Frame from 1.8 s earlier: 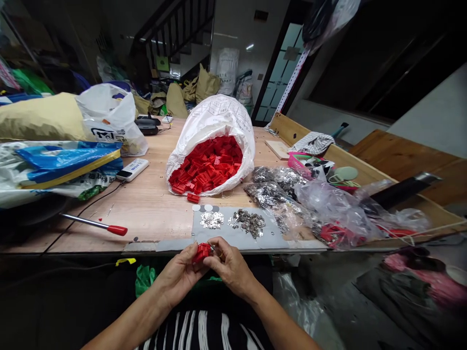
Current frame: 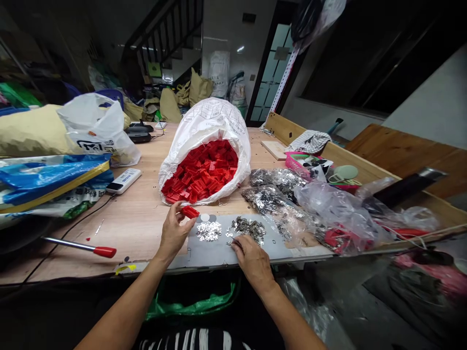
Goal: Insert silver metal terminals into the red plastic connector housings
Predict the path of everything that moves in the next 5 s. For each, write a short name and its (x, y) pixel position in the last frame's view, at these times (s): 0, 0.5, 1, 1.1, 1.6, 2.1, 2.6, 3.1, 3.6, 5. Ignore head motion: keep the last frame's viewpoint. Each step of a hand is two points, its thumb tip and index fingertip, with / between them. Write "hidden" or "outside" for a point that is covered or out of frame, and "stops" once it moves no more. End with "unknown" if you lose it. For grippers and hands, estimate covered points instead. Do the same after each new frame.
red plastic connector housing: (190, 211) (194, 251) (192, 262) (193, 263) (199, 269) (199, 277) (201, 277) (207, 282) (203, 281) (189, 265)
small yellow-handled screwdriver: hidden (226, 249) (218, 266) (219, 266) (225, 261) (213, 268) (227, 260) (222, 268) (223, 272) hidden
left hand: (194, 217)/(186, 204) (193, 261)/(191, 237) (192, 269)/(192, 245) (194, 270)/(193, 245) (195, 281)/(199, 253) (193, 283)/(204, 261) (192, 280)/(201, 263) (202, 284)/(211, 270) (204, 290)/(208, 272) (190, 271)/(191, 256)
right hand: (235, 244)/(234, 244) (216, 250)/(216, 250) (211, 265)/(208, 267) (211, 265)/(209, 267) (214, 258)/(211, 259) (212, 270)/(206, 273) (215, 264)/(213, 265) (212, 276)/(212, 273) (211, 279)/(211, 269) (228, 233)/(226, 233)

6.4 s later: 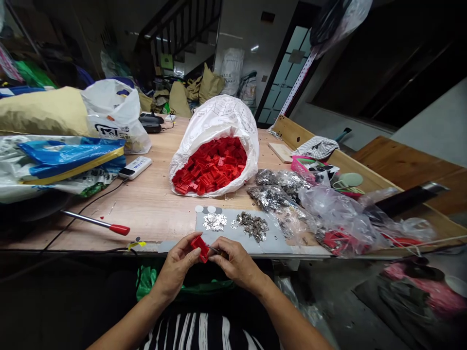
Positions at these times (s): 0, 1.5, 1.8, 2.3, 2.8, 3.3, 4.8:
red plastic connector housing: (200, 248) (199, 237) (201, 237) (202, 236) (200, 243) (202, 250) hidden
small yellow-handled screwdriver: (220, 253) (225, 242) (220, 246) (215, 245) (224, 243) (217, 251) hidden
left hand: (200, 248)/(201, 233) (203, 244)/(204, 232) (204, 244)/(208, 229) (206, 243)/(209, 229) (206, 249)/(207, 237) (199, 242)/(200, 246) (204, 242)/(207, 239)
right hand: (211, 256)/(208, 258) (221, 243)/(215, 238) (217, 247)/(213, 244) (215, 246)/(210, 246) (223, 246)/(216, 243) (214, 257)/(205, 242) (237, 219)/(236, 219)

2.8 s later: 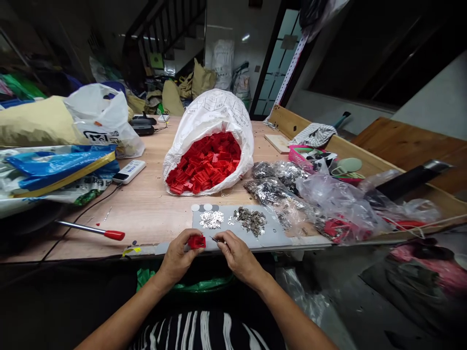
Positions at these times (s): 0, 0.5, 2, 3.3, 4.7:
red plastic connector housing: hidden hidden hidden (194, 229) (199, 243)
small yellow-handled screwdriver: (220, 240) (212, 250) hidden (226, 230) (220, 241)
left hand: (203, 247)/(203, 236) (194, 242)/(194, 246) (201, 241)/(204, 238) (195, 232)/(196, 222) (198, 246)/(200, 239)
right hand: (219, 244)/(213, 241) (209, 256)/(200, 241) (234, 215)/(234, 215) (217, 227)/(216, 228) (211, 241)/(206, 240)

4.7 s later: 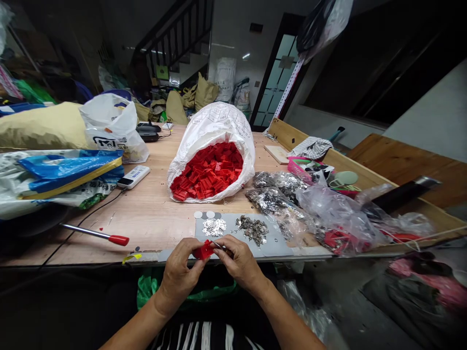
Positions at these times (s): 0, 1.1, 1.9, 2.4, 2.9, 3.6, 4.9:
red plastic connector housing: (204, 250) (206, 253) (207, 260) (208, 270) (204, 259) (202, 255) (199, 251)
small yellow-handled screwdriver: (224, 249) (222, 247) (224, 248) (225, 263) (233, 241) hidden (220, 254)
left hand: (203, 253)/(206, 246) (201, 256)/(207, 248) (204, 263)/(210, 256) (206, 277)/(204, 267) (203, 266)/(197, 254) (203, 258)/(196, 249) (196, 250)/(198, 233)
right hand: (216, 248)/(211, 247) (217, 248)/(218, 253) (213, 255)/(218, 250) (216, 271)/(214, 262) (222, 243)/(221, 242) (228, 226)/(226, 225) (211, 257)/(211, 260)

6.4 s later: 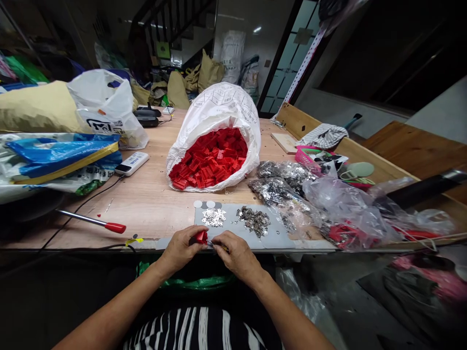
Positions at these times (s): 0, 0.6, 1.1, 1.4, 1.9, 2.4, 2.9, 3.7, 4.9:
red plastic connector housing: (201, 237) (202, 237) (203, 237) (201, 240) (200, 249) (199, 253) (193, 272) hidden hidden
left hand: (205, 245)/(209, 230) (206, 245)/(212, 230) (207, 246)/(211, 231) (207, 247)/(209, 234) (198, 242)/(197, 246) (198, 243)/(202, 244) (197, 271)/(195, 269) (206, 191)/(203, 181) (201, 245)/(203, 222)
right hand: (216, 246)/(211, 244) (217, 245)/(211, 244) (215, 244)/(210, 246) (215, 246)/(210, 243) (215, 259)/(207, 238) (212, 256)/(202, 248) (235, 230)/(233, 229) (233, 224)/(232, 225) (213, 241)/(213, 242)

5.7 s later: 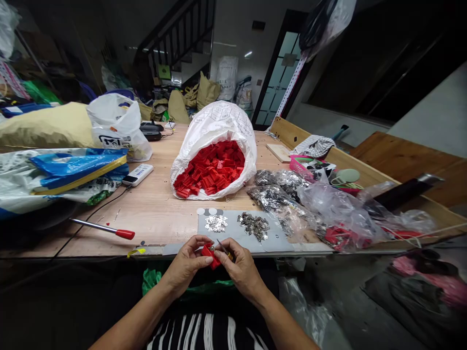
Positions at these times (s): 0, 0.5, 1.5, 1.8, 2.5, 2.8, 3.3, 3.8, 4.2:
red plastic connector housing: (211, 257) (208, 253) (210, 259) (211, 265) (213, 266) (213, 263) (207, 253) (203, 247) (204, 249)
small yellow-handled screwdriver: (226, 251) (231, 253) (230, 252) (227, 256) (229, 256) (229, 254) (230, 238) (230, 225) (222, 243)
left hand: (213, 258)/(210, 242) (207, 258)/(208, 246) (206, 264)/(213, 253) (210, 268)/(218, 259) (210, 273)/(214, 262) (211, 271)/(209, 260) (210, 258)/(202, 247) (204, 248)/(200, 237) (202, 243)/(202, 236)
right hand: (217, 251)/(217, 253) (224, 253)/(221, 256) (218, 255)/(223, 253) (217, 260)/(224, 257) (222, 266)/(220, 257) (222, 262)/(219, 254) (228, 218)/(225, 218) (222, 227)/(222, 228) (214, 248)/(214, 250)

